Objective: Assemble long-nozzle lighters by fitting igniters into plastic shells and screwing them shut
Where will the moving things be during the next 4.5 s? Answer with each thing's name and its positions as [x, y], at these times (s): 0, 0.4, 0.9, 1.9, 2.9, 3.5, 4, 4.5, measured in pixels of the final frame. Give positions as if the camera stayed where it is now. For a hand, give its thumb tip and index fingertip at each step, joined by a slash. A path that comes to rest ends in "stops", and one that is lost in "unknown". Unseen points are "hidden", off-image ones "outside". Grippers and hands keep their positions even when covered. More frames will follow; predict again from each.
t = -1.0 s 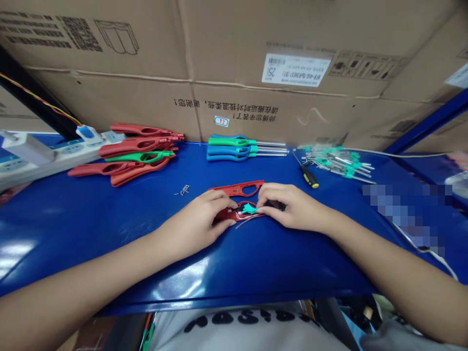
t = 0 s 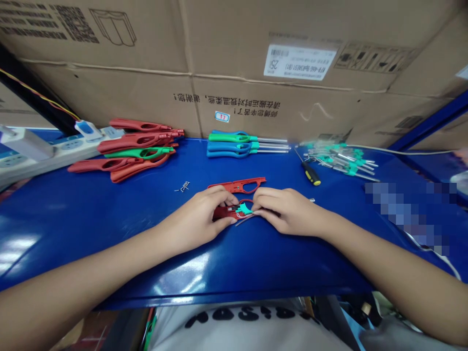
red lighter shell with metal nozzle: [238, 212] [238, 212] [238, 211] [247, 209] [250, 210] [251, 209] [246, 210] [245, 209]
clear gas tank with white valve: hidden hidden hidden hidden hidden hidden [271, 180] [247, 208]
left hand: [235, 217]/[239, 208] [236, 218]/[243, 203] [245, 217]/[245, 214] [240, 214]/[244, 196] [227, 217]/[244, 206] [230, 216]/[245, 206] [242, 216]/[251, 190] [246, 217]/[257, 211]
right hand: [256, 212]/[255, 215] [256, 214]/[254, 216] [255, 219]/[250, 210] [276, 213]/[272, 209] [337, 165]/[332, 162] [336, 166]/[336, 163] [272, 182]/[274, 175] [256, 210]/[248, 201]

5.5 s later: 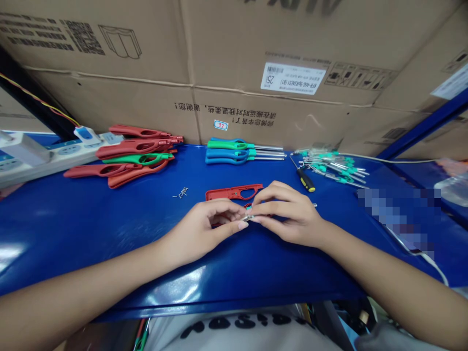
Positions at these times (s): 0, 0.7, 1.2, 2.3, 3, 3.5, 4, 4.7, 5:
right hand: [256, 219]/[250, 218] [252, 227]/[255, 210] [254, 224]/[256, 217] [254, 228]/[254, 218] [253, 234]/[256, 222] [253, 227]/[256, 217] [255, 225]/[257, 216] [256, 226]/[259, 214] [255, 227]/[256, 217]

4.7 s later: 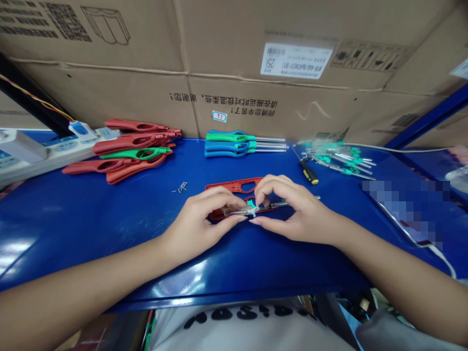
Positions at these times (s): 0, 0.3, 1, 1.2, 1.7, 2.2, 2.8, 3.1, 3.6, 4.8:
right hand: [256, 220]/[259, 208] [255, 221]/[256, 211] [256, 223]/[258, 212] [257, 222]/[258, 212] [258, 223]/[257, 215] [258, 226]/[259, 217] [257, 225]/[257, 211] [255, 223]/[258, 207] [254, 217]/[257, 221] [256, 209]/[256, 215]

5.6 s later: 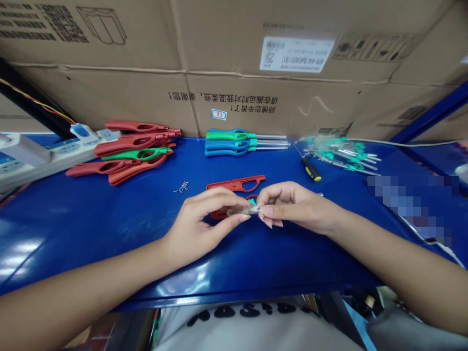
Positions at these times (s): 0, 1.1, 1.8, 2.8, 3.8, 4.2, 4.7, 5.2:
clear gas tank with white valve: [245, 211] [245, 214] [250, 220] [251, 208] [250, 207] [250, 210] [250, 212] [251, 214]
left hand: [246, 216]/[252, 209] [248, 219]/[254, 212] [251, 225]/[258, 218] [249, 218]/[252, 204] [246, 218]/[249, 202] [246, 219]/[252, 206] [245, 221]/[252, 209] [247, 224]/[256, 212]
right hand: [259, 212]/[261, 218] [261, 220]/[264, 223] [263, 228]/[268, 229] [259, 205]/[264, 214] [264, 203]/[260, 215] [261, 210]/[264, 222] [262, 212]/[264, 222] [264, 214]/[269, 226]

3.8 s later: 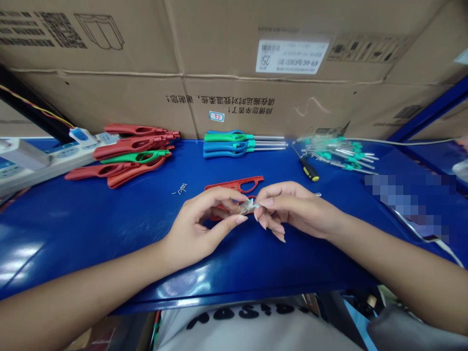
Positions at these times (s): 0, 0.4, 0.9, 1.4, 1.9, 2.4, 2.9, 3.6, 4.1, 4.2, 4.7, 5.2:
clear gas tank with white valve: [247, 208] [247, 211] [248, 213] [249, 215] [248, 214] [249, 215] [249, 216] [250, 207] [252, 209] [252, 213] [250, 218] [246, 216]
left hand: [243, 219]/[246, 203] [244, 220]/[249, 207] [243, 222]/[249, 209] [245, 225]/[253, 213] [243, 224]/[251, 211] [243, 226]/[252, 210] [244, 226]/[253, 214] [244, 220]/[250, 202] [245, 217]/[250, 200] [246, 218]/[252, 200] [247, 221]/[253, 202] [249, 222]/[256, 205]
right hand: [261, 204]/[257, 216] [258, 211]/[262, 223] [259, 213]/[262, 223] [261, 214]/[267, 226] [259, 213]/[263, 225] [261, 213]/[262, 225] [260, 218]/[266, 229] [259, 207]/[258, 218] [261, 217]/[254, 205] [261, 219]/[255, 213] [260, 221]/[258, 218] [256, 215]/[254, 211]

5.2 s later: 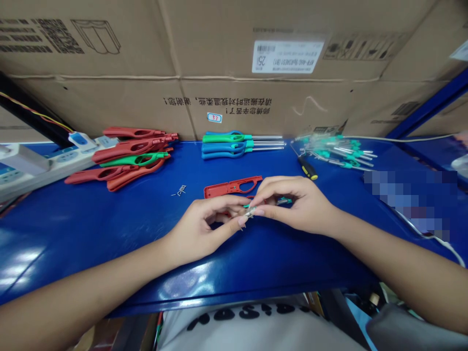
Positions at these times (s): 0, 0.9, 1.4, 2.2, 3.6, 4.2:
clear gas tank with white valve: [245, 216] [233, 199] [231, 207] stops
left hand: [248, 222]/[254, 205] [239, 206]/[240, 199] [238, 212]/[236, 209] [234, 206]/[235, 204] [238, 207]/[239, 205] [237, 207]/[240, 206]
right hand: [254, 215]/[252, 211] [257, 204]/[249, 198] [250, 203]/[251, 204] [242, 201]/[246, 203] [247, 202]/[249, 204] [247, 202]/[249, 205]

